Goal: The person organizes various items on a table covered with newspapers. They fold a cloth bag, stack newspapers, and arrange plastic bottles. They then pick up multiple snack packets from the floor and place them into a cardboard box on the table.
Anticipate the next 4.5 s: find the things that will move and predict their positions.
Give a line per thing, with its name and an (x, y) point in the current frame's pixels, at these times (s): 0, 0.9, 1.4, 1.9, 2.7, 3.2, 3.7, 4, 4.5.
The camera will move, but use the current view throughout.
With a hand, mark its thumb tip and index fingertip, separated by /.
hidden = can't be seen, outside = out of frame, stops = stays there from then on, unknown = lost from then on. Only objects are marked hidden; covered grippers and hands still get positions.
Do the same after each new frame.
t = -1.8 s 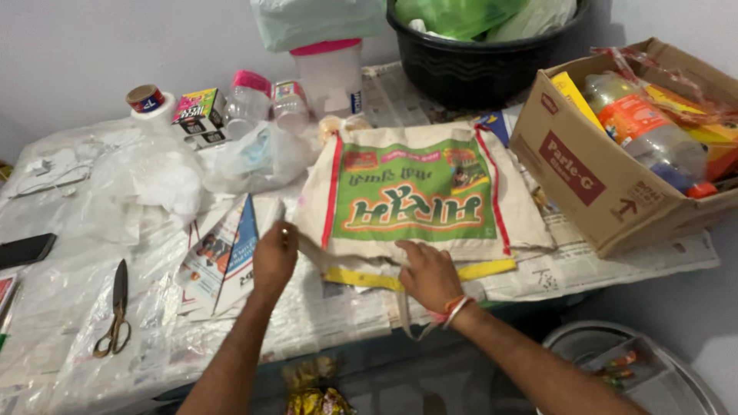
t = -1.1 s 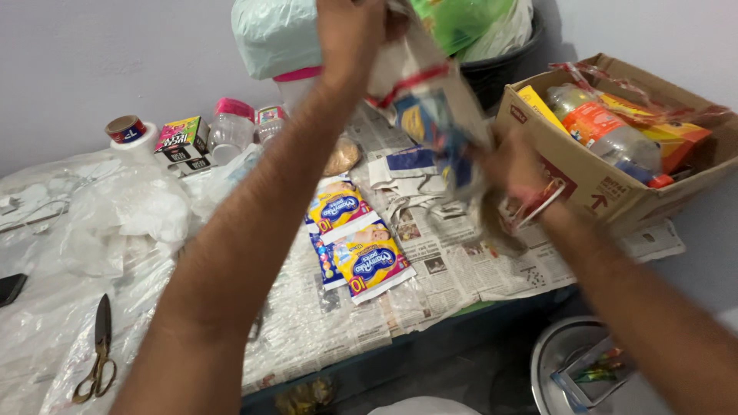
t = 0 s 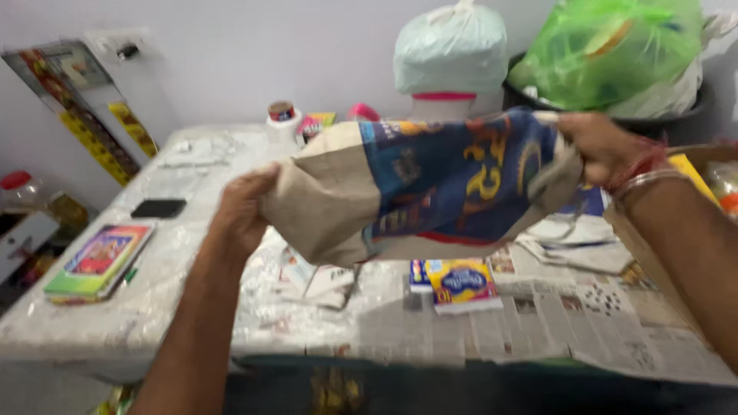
beige printed cloth bag with red trim: (421, 187) (238, 186) (275, 150) (232, 114) (394, 133) (385, 70) (368, 171) (311, 171) (342, 147)
left hand: (271, 165)/(288, 169) (221, 22)/outside (23, 117)/(36, 98) outside outside (304, 18)/(297, 2) outside outside outside
right hand: (541, 124)/(521, 127) (316, 23)/(320, 10) unknown

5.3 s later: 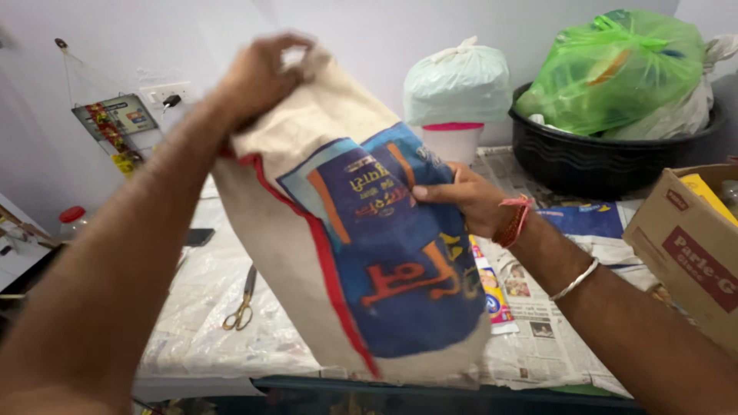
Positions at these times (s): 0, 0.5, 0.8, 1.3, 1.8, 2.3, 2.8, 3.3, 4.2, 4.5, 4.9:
beige printed cloth bag with red trim: (357, 225) (443, 218) (469, 231) (448, 236) (451, 213) (457, 215) (470, 244) (470, 263) (451, 265) (470, 222) (510, 247)
left hand: (307, 72)/(305, 47) (364, 221)/(416, 233) (384, 218)/(396, 205) (378, 210)/(368, 182) (383, 216)/(374, 201) (361, 217)/(383, 210) (414, 259)/(438, 261) (431, 241)/(467, 232) (447, 240)/(469, 225) (445, 209)/(455, 197) (460, 230)/(470, 228)
right hand: (415, 190)/(399, 182) (485, 152)/(471, 148) (535, 171)/(519, 166) (535, 186)/(535, 186) (529, 206)/(540, 182) (528, 155)/(518, 155) (541, 191)/(532, 208) (531, 217)/(554, 201) (489, 329)/(491, 256) (529, 279)/(538, 233) (571, 243)/(550, 241)

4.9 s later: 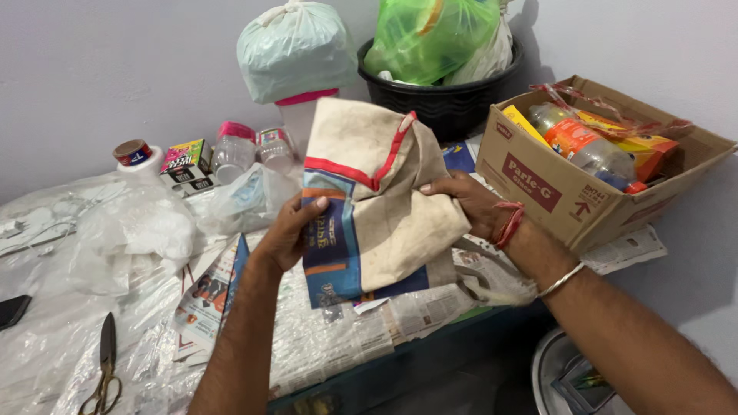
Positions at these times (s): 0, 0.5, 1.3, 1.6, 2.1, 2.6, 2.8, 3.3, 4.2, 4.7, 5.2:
beige printed cloth bag with red trim: (375, 205) (380, 243) (383, 227) (387, 232) (399, 269) (380, 280) (368, 262) (349, 247) (346, 252) (348, 267) (370, 277)
left hand: (323, 203)/(335, 197) (341, 236)/(346, 221) (339, 237)/(347, 227) (339, 232)/(344, 227) (380, 229)/(382, 218) (372, 206)/(355, 198) (352, 190)/(334, 189) (311, 189)/(311, 197) (272, 225)/(313, 249) (294, 237)/(319, 246) (328, 250)/(339, 228)
right hand: (423, 187)/(409, 188) (420, 221)/(407, 204) (425, 199)/(414, 197) (428, 199)/(422, 192) (389, 211)/(377, 180) (400, 236)/(372, 212) (397, 259)/(379, 220) (394, 263)/(386, 244) (444, 206)/(387, 229) (412, 276)/(392, 263) (425, 293)/(407, 269)

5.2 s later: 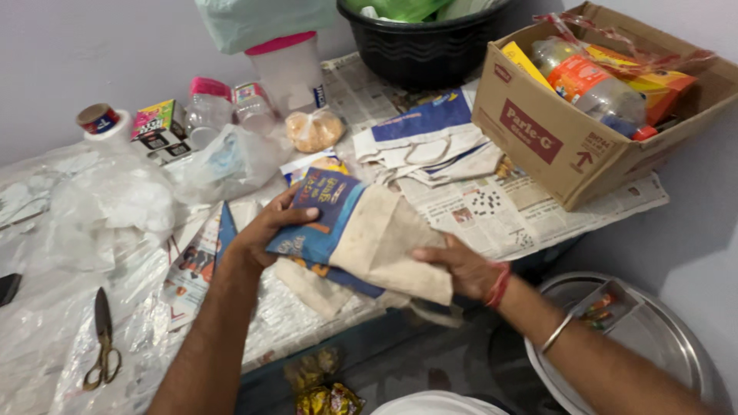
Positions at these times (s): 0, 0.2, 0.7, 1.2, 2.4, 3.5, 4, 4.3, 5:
beige printed cloth bag with red trim: (360, 242) (357, 230) (327, 210) (328, 198) (319, 227) (362, 281) stops
white and blue cloth bag: (427, 141) (427, 141) (427, 141) (436, 124) (330, 133) (352, 159) (360, 167) (367, 150) (554, 21)
left hand: (314, 216)/(326, 191) (277, 195)/(306, 197) (298, 211)/(299, 208) (300, 205)/(297, 205) (298, 229)/(294, 232) (341, 143)/(351, 141) (317, 144)/(321, 140) (317, 150)/(316, 131) (405, 50)/(419, 55)
right hand: (420, 256)/(401, 230) (402, 254)/(396, 239) (389, 211)/(390, 195) (421, 159)/(412, 130) (377, 157)/(348, 132) (422, 183)/(426, 186) (407, 146)/(410, 120) (426, 123)/(427, 100) (579, 66)/(604, 60)

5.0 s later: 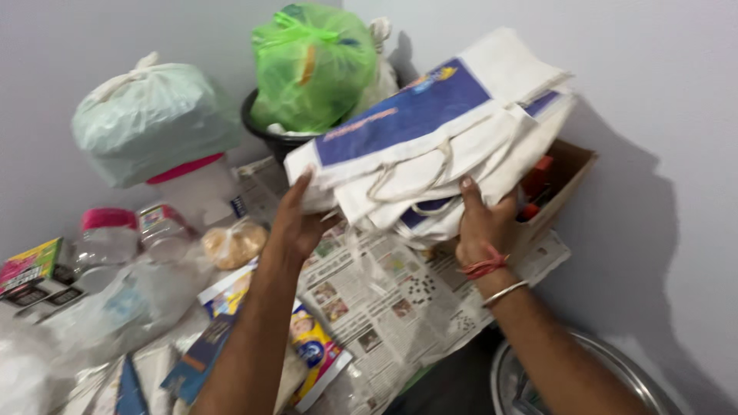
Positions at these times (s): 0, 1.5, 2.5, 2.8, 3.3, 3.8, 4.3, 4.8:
beige printed cloth bag with red trim: (208, 363) (208, 363) (244, 383) (279, 315) (519, 122) (525, 152) (475, 145) hidden
white and blue cloth bag: (432, 144) (504, 151) stops
left hand: (306, 179)/(323, 177) (350, 173)/(345, 169) (188, 376)/(199, 373) (214, 295)/(240, 276) (468, 126)/(443, 132) (469, 158)/(445, 140) (337, 241)/(329, 232) (113, 335)/(107, 330)
right hand: (464, 178)/(484, 168) (491, 249)/(480, 264) (276, 351)/(280, 348) (346, 274)/(314, 263) (516, 82)/(498, 68) (516, 149)/(524, 104) (416, 184)/(419, 151) (164, 325)/(149, 300)

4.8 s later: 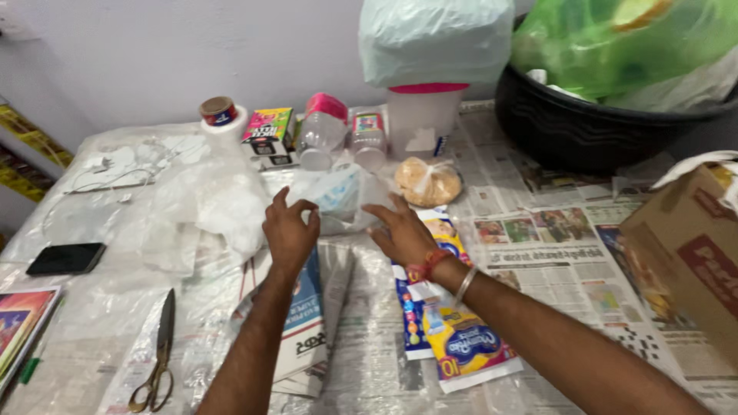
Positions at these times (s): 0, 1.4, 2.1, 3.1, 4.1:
translucent printed plastic bag: (338, 196) (382, 237) (456, 221) stops
folded newspaper sheet with blue advert: (294, 311) (292, 309) (297, 308) (318, 312) (267, 249)
left hand: (316, 216)/(313, 209) (268, 308)/(243, 301) (258, 297)/(259, 295) (240, 312)/(238, 293) (153, 272)/(160, 252)
right hand: (369, 234)/(364, 204) (451, 226)/(434, 216) (429, 242)/(422, 229) (365, 263)/(356, 266) (365, 215)/(356, 207)

